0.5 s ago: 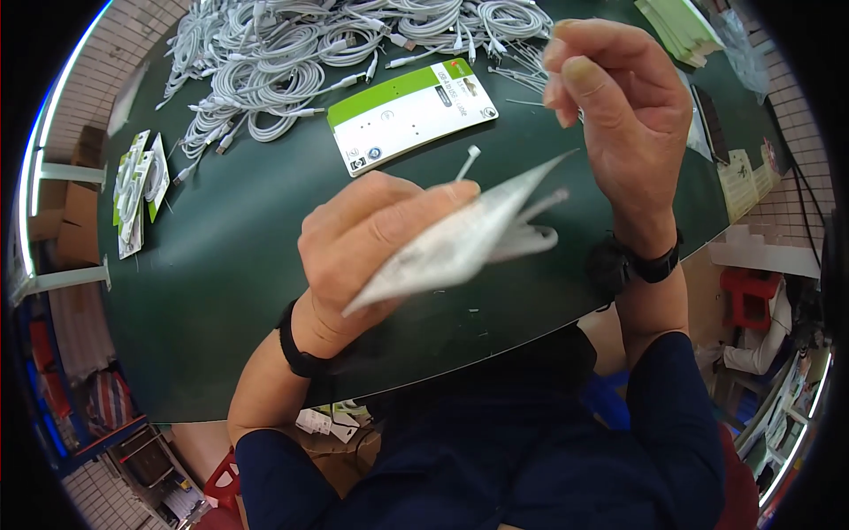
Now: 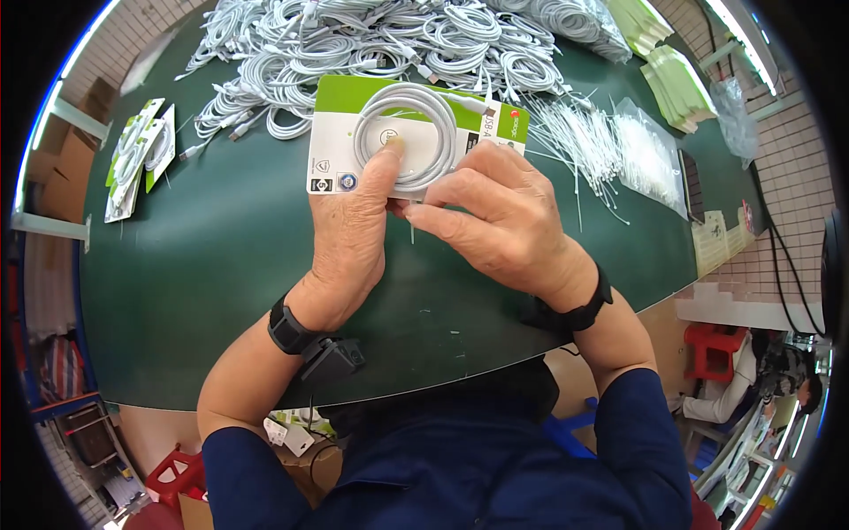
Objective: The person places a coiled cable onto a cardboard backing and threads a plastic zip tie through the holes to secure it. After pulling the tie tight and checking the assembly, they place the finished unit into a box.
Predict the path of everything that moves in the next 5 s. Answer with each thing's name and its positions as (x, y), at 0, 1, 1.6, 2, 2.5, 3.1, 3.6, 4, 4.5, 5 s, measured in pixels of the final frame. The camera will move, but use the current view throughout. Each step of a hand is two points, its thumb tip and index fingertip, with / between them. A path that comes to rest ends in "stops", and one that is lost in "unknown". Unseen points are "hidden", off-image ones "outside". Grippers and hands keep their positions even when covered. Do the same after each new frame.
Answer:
green and white cardboard backing: (417, 135) (402, 127) (404, 132) (398, 134) (402, 135) (415, 142) (421, 146) (418, 146) (407, 136) (407, 136)
coiled white USB cable: (406, 138) (403, 129) (407, 132) (402, 128) (403, 132) (418, 139) (423, 149) (430, 148) (421, 144) (422, 145)
white plastic zip tie: (411, 223) (412, 238) (406, 238) (401, 246) (399, 258) (426, 234) (438, 140) (432, 178) (433, 221) (435, 217)
left hand: (392, 142)/(375, 118) (391, 133)/(379, 122) (395, 139)/(375, 115) (391, 136)/(368, 104) (391, 142)/(365, 111) (403, 144)/(376, 113) (418, 155)/(412, 138) (419, 156)/(412, 145) (411, 149)/(401, 133) (414, 151)/(404, 137)
right hand: (435, 216)/(424, 212) (424, 240)/(415, 239) (428, 219)/(414, 216) (421, 236)/(408, 224) (415, 254)/(406, 238) (421, 221)/(430, 216) (445, 160)/(438, 147) (452, 183)/(430, 174) (452, 204)/(435, 205) (453, 195)/(439, 196)

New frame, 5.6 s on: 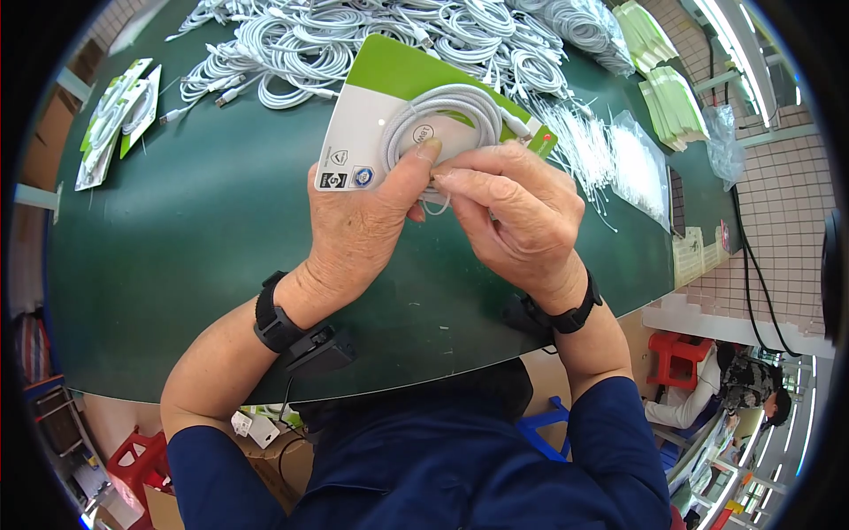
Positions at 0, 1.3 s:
green and white cardboard backing: (430, 127) (449, 140)
left hand: (435, 146)/(426, 136) (435, 137)/(420, 106)
right hand: (454, 179)/(449, 174) (540, 105)/(515, 96)

